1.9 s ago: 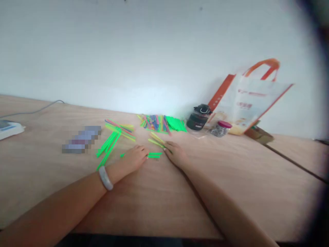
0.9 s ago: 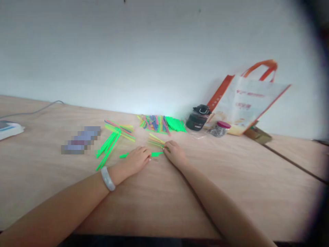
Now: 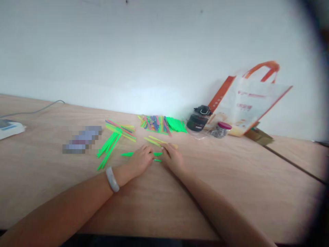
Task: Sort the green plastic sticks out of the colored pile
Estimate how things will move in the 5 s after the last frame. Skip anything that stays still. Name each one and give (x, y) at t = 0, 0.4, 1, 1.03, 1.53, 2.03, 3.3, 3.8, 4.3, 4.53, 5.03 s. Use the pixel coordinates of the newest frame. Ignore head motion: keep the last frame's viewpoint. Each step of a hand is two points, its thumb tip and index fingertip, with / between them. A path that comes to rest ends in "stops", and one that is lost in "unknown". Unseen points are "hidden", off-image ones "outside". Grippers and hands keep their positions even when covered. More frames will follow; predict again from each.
yellow plastic propeller blade: (156, 143) (153, 144) (153, 143) (153, 143) (145, 139) (127, 135) (124, 135) (124, 135) (124, 135) (124, 135) hidden
green plastic propeller blade: hidden (167, 148) (167, 148) (167, 148) (167, 148) (164, 147) (151, 144) (150, 145) (150, 144) (143, 140) (126, 134)
green plastic stick: (142, 157) (141, 158) (140, 158) (140, 158) (135, 157) (119, 150) (119, 152) (119, 152) (119, 152) (119, 152) hidden
green plastic stick: (141, 163) (141, 163) (141, 163) (141, 163) (141, 163) (141, 163) (140, 156) (138, 158) (138, 158) (134, 158) (117, 153)
left hand: (153, 159)/(153, 159) (152, 154)/(156, 151) (150, 153)/(153, 152) (150, 153)/(153, 152) (143, 150)/(144, 151) (126, 141)/(122, 142) (151, 154)/(154, 152) (148, 153)/(152, 153) (149, 153)/(151, 154) (144, 150)/(142, 151) (128, 140)/(123, 142)
right hand: (164, 149)/(158, 146) (159, 149)/(154, 149) (158, 152)/(152, 148) (158, 152)/(152, 148) (159, 149)/(155, 143) (171, 149)/(167, 148) (159, 152)/(153, 152) (156, 154)/(150, 152) (156, 155)/(149, 152) (160, 149)/(155, 146) (167, 149)/(163, 148)

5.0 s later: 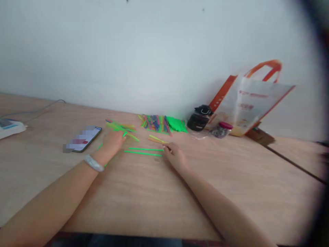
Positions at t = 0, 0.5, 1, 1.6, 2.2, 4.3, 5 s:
orange plastic propeller blade: (162, 142) (162, 142) (159, 141) (154, 142) (151, 140) (126, 131) (126, 131)
green plastic stick: (143, 154) (143, 154) (139, 154) (138, 153) (137, 155) (117, 148) (117, 148)
left hand: (127, 137)/(122, 139) (130, 138)/(123, 139) (150, 158)/(152, 157) (149, 149)/(155, 146) (148, 149)/(154, 144) unknown
right hand: (166, 147)/(162, 146) (167, 146)/(164, 144) (165, 145)/(163, 147) (162, 148)/(156, 144) (156, 149)/(151, 144) (168, 148)/(165, 147) (162, 149)/(161, 150)

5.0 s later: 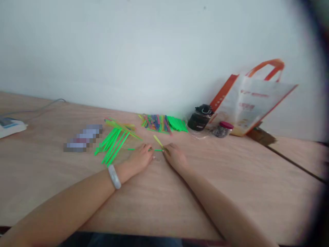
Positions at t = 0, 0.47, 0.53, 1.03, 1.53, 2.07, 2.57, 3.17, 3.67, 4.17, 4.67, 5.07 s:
yellow plastic propeller blade: (161, 145) (161, 148) (161, 146) (160, 142) (157, 142) (156, 142) (148, 137) (132, 132) (135, 129) stops
green plastic stick: (145, 150) (142, 157) (143, 156) (141, 154) (140, 154) (137, 159) (136, 157) (121, 148) (123, 145) stops
left hand: (153, 156)/(154, 152) (154, 155)/(153, 156) (153, 155)/(153, 155) (153, 154)/(154, 155) (152, 150)/(158, 151) (151, 151)/(156, 152) (147, 148)/(147, 149) (132, 136)/(127, 137) (148, 149)/(143, 147) (156, 162)/(157, 158) (154, 160)/(153, 160) (153, 161)/(152, 159)
right hand: (165, 150)/(163, 151) (166, 150)/(164, 153) (166, 150)/(164, 152) (167, 148)/(162, 148) (162, 149)/(158, 153) (161, 152)/(154, 150) (160, 150)/(155, 145) (163, 152)/(158, 150) (160, 159)/(155, 156) (158, 165)/(152, 160) (159, 164)/(155, 164) (156, 163)/(152, 162)

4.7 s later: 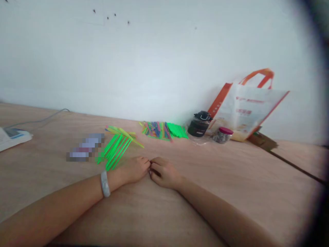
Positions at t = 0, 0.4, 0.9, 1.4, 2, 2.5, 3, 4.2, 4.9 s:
orange plastic propeller blade: hidden hidden hidden hidden hidden hidden hidden (151, 151) (168, 145)
yellow plastic propeller blade: (132, 139) (132, 139) (132, 139) (136, 144) (149, 152) (163, 146) (163, 151) (166, 154) (166, 154)
green plastic stick: hidden hidden hidden hidden hidden hidden (115, 155) (132, 165) (132, 165)
green plastic stick: (121, 154) (121, 154) (121, 154) (124, 157) (133, 167) (132, 166) (131, 166) (131, 165) (132, 163)
left hand: (149, 169)/(148, 169) (148, 170)/(147, 168) (139, 157)/(140, 153) (130, 150)/(133, 146) (148, 163)/(148, 164) (147, 161)/(148, 163) (142, 163)/(148, 163) (147, 164)/(149, 162) (144, 160)/(148, 160)
right hand: (152, 172)/(149, 172) (150, 171)/(147, 171) (152, 172)/(148, 169) (155, 165)/(152, 165) (151, 160)/(151, 166) (164, 150)/(162, 154) (166, 154)/(165, 157) (152, 158)/(151, 165) (170, 148)/(168, 148)

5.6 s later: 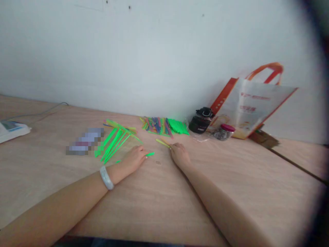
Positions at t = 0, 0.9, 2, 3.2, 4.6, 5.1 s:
yellow plastic propeller blade: hidden hidden hidden hidden (153, 145) (166, 144)
green plastic propeller blade: hidden (151, 140) (152, 144) (166, 144) (170, 149) hidden
green plastic stick: hidden hidden hidden (113, 146) (136, 159) (136, 163)
green plastic stick: (117, 149) (135, 156) (135, 158) stops
right hand: (172, 148)/(169, 148) (160, 150)/(155, 151) (157, 148)/(156, 155) (169, 149)/(167, 147) (155, 151)/(157, 160) (166, 144)/(162, 147)

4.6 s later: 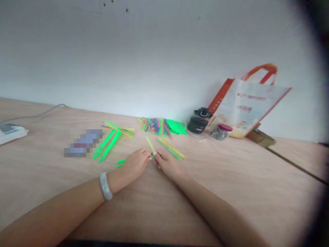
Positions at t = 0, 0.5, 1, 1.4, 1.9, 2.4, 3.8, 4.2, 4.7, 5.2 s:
yellow plastic propeller blade: (152, 147) (164, 146) (163, 147) (169, 149) stops
green plastic propeller blade: hidden hidden (119, 131) (119, 131) (122, 134) (140, 134) (158, 149) (161, 147) (167, 149) (167, 149)
green plastic stick: hidden hidden (111, 148) (111, 148) (112, 149) (129, 150) (133, 162) (132, 161) (135, 163) (135, 163)
yellow plastic propeller blade: hidden hidden hidden hidden hidden (123, 134) (123, 134) (123, 134) (124, 136) (143, 138)
green plastic stick: hidden hidden hidden hidden hidden (110, 150) (110, 150) (110, 150) (111, 151) (132, 153)
left hand: (150, 158)/(151, 158) (150, 160)/(151, 162) (141, 157)/(147, 156) (142, 157)/(147, 155) (120, 140)/(122, 135) (135, 147)/(140, 142) (141, 159)/(147, 153) (141, 158)/(145, 157) (132, 146)/(133, 144) (138, 150)/(140, 147)
right hand: (154, 152)/(156, 162) (164, 145)/(161, 148) (166, 151)/(165, 153) (166, 150)/(165, 152) (163, 155)/(162, 157) (161, 149)/(158, 153) (164, 153)/(162, 154) (165, 151)/(164, 152) (164, 152)/(163, 153) (158, 152)/(155, 156)

